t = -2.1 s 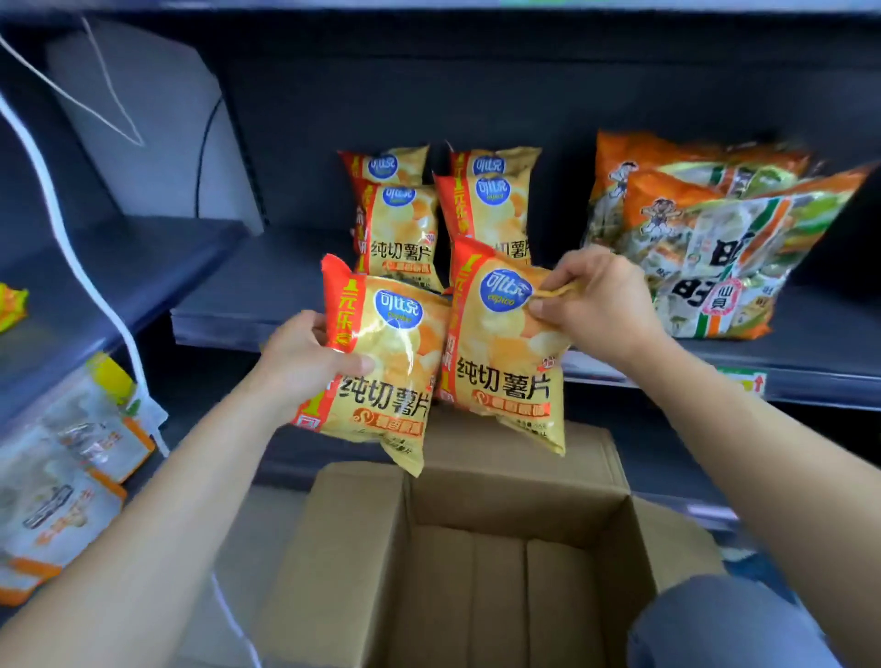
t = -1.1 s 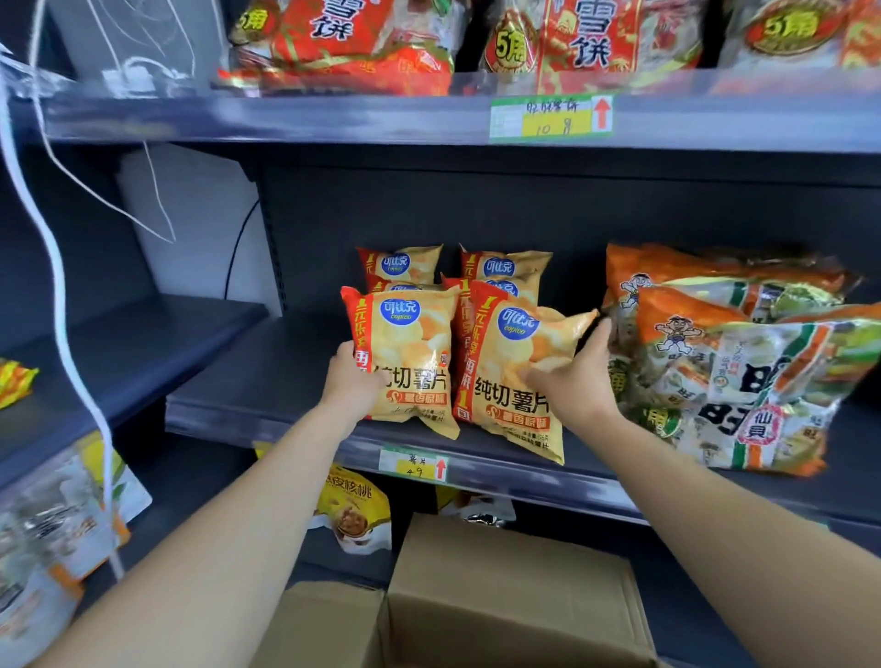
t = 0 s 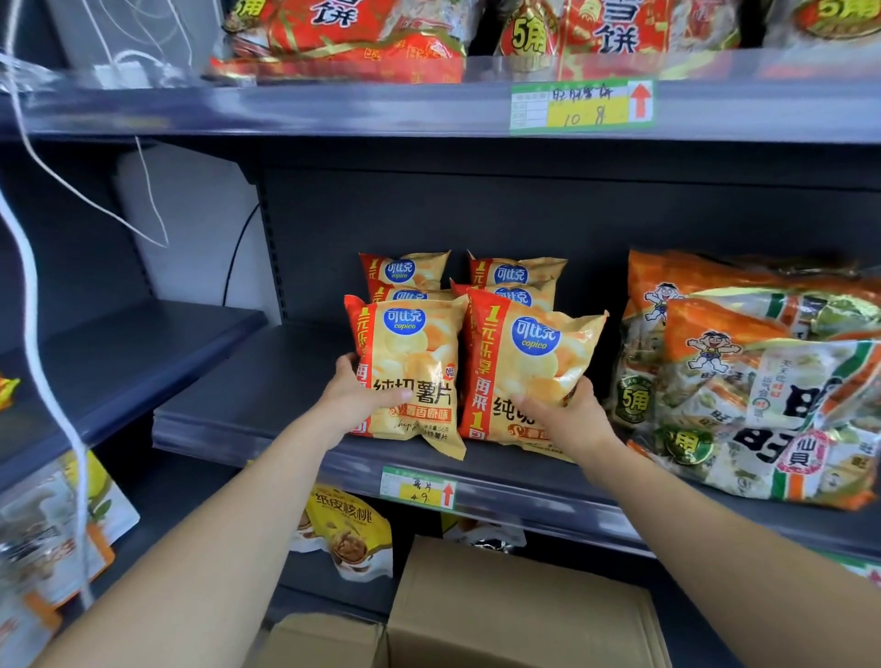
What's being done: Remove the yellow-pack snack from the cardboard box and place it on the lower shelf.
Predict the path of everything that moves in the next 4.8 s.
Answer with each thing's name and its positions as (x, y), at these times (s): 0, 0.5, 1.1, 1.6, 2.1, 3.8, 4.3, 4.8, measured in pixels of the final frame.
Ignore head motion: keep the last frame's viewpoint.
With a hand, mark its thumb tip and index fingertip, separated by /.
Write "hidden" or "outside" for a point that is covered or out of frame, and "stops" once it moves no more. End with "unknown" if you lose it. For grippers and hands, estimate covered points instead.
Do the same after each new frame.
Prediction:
yellow Copico chip bag: (406, 369) (409, 359) (411, 353) (419, 354) (419, 353) (383, 334) (379, 335) (376, 336)
yellow Copico chip bag: (526, 369) (517, 363) (513, 358) (512, 356) (513, 356) (500, 351) stops
left hand: (412, 392)/(361, 356) (413, 382)/(379, 327) (417, 380)/(406, 351) (418, 375)/(399, 338) (419, 373)/(419, 355) (323, 297)/(361, 310) unknown
right hand: (511, 394)/(553, 378) (493, 392)/(530, 353) (494, 386)/(531, 344) (494, 389)/(531, 345) (492, 388)/(526, 346) (482, 386)/(513, 353) stops

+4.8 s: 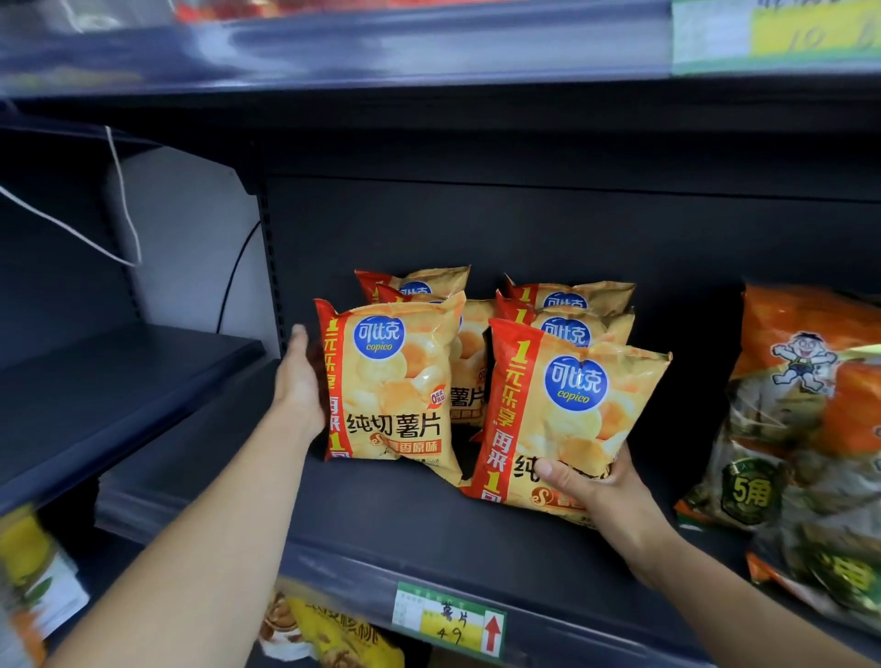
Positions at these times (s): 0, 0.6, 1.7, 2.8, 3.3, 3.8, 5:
yellow Copico chip bag: (564, 419) (551, 420) (542, 419) (544, 420) (544, 420) (544, 420) (547, 411)
orange rice cracker bag: (830, 496) (830, 496) (830, 496) outside (878, 478) outside outside
left hand: (308, 317)/(348, 336) (411, 344)/(337, 349) (387, 429)/(338, 395) outside/(739, 407) outside/(806, 428) (877, 535)/(751, 419) (423, 412)/(345, 384)
right hand: (539, 466)/(572, 417) (522, 461)/(565, 421) (528, 469)/(588, 441) outside outside outside (517, 476)/(591, 412)

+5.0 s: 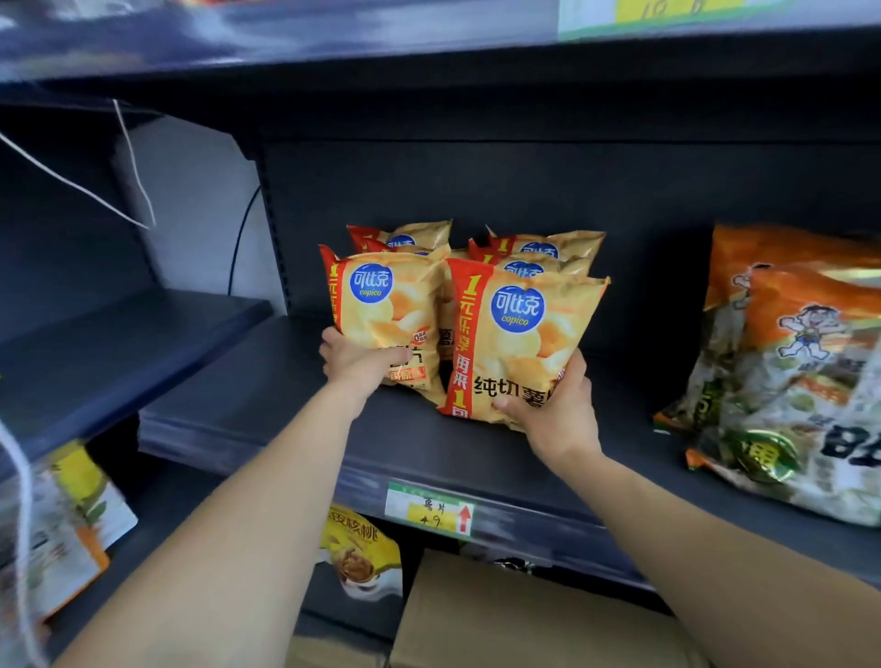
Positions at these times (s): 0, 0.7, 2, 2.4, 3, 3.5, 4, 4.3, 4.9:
yellow Copico chip bag: (388, 317) (400, 336) (409, 355) (406, 343) (399, 339) (396, 330) stops
left hand: (412, 350)/(344, 330) (408, 365)/(356, 333) (431, 350)/(449, 254) (439, 354)/(397, 244) (423, 385)/(329, 312) (410, 398)/(343, 341) (412, 376)/(342, 315) (403, 373)/(330, 316) (458, 392)/(437, 330)
right hand: (490, 398)/(558, 345) (494, 401)/(563, 353) (495, 378)/(530, 307) (496, 381)/(559, 301) (497, 406)/(588, 337) (508, 418)/(561, 361) (526, 392)/(551, 353) (527, 397)/(552, 350) (578, 434)/(599, 406)

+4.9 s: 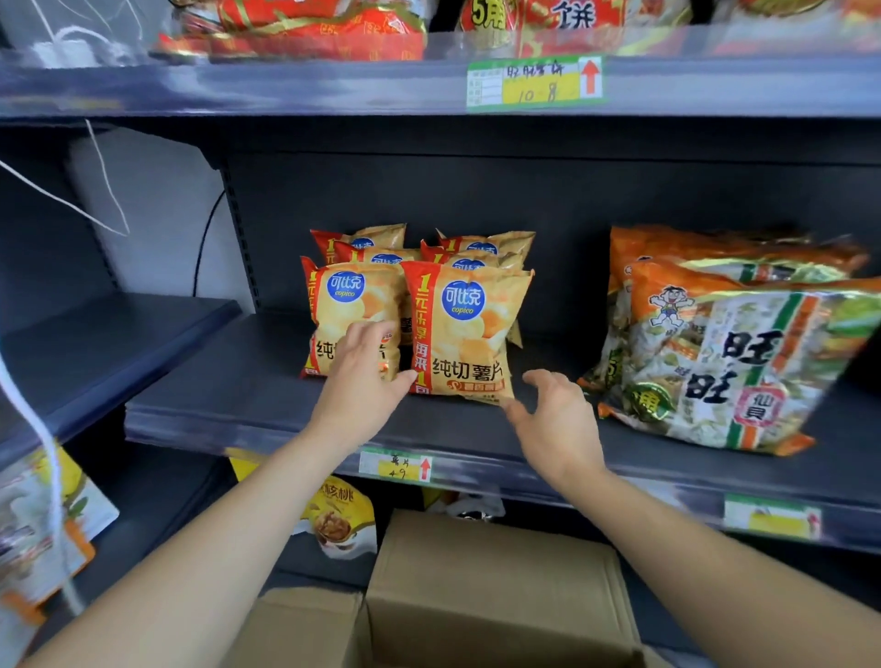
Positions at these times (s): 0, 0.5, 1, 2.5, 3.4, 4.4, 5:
red snow cracker bag: outside outside outside outside outside outside (561, 10)
red snow cracker bag: hidden hidden hidden outside (865, 1) outside (841, 27)
left hand: (414, 364)/(395, 316) (598, 411)/(593, 375) (642, 413)/(639, 375) outside outside outside outside
right hand: (508, 392)/(525, 371) (666, 414)/(704, 378) (682, 397)/(690, 376) outside (800, 34)/outside outside (737, 4)/outside

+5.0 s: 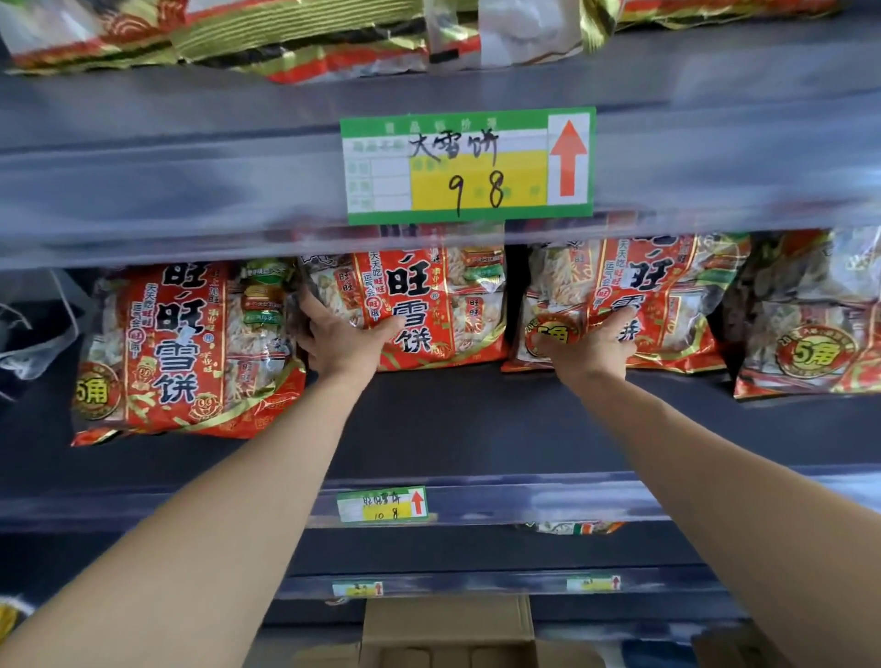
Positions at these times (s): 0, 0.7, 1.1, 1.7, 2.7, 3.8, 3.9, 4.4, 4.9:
red snow cracker bag: (190, 347) (190, 347) (190, 347) (168, 361) (167, 319) (210, 348) stops
red snow cracker bag: (410, 303) (399, 314) (402, 312) (403, 322) (411, 329) stops
red snow cracker bag: (626, 300) (625, 305) (626, 307) (618, 316) stops
left hand: (402, 314)/(306, 285) (365, 337)/(338, 317) (384, 313)/(303, 292) (271, 371)/(176, 343) (213, 374)/(192, 353) (531, 412)/(505, 367) (639, 412)/(603, 363) outside/(767, 307) (853, 323)/(764, 279)
right hand: (537, 332)/(632, 306) (537, 335)/(633, 307) (526, 349)/(615, 313) (391, 371)/(433, 318) (255, 375)/(282, 323) (596, 390)/(608, 353) (708, 386)/(722, 352) outside (857, 335)/outside

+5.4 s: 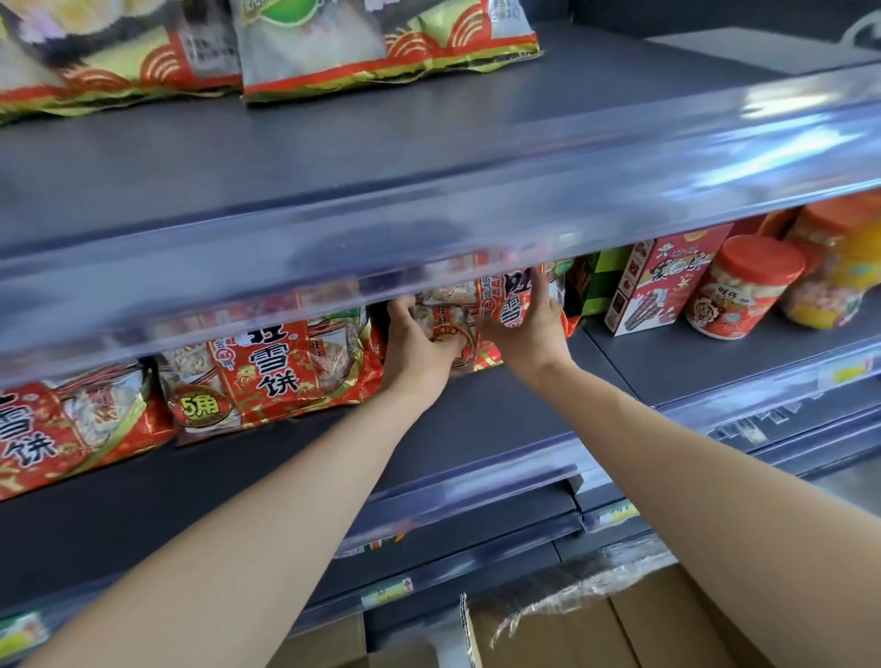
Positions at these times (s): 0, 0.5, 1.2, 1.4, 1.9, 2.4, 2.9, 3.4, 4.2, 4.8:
red snow cracker bag: (485, 311) (487, 306) (416, 355) (416, 355) (416, 355) (416, 355) (416, 355) hidden hidden hidden
left hand: (463, 332)/(416, 296) (453, 281)/(424, 275) (368, 444)/(374, 392) (214, 573)/(254, 481) unknown
right hand: (479, 315)/(529, 265) (482, 343)/(540, 271) (414, 434)/(441, 370) (299, 516)/(355, 415) unknown

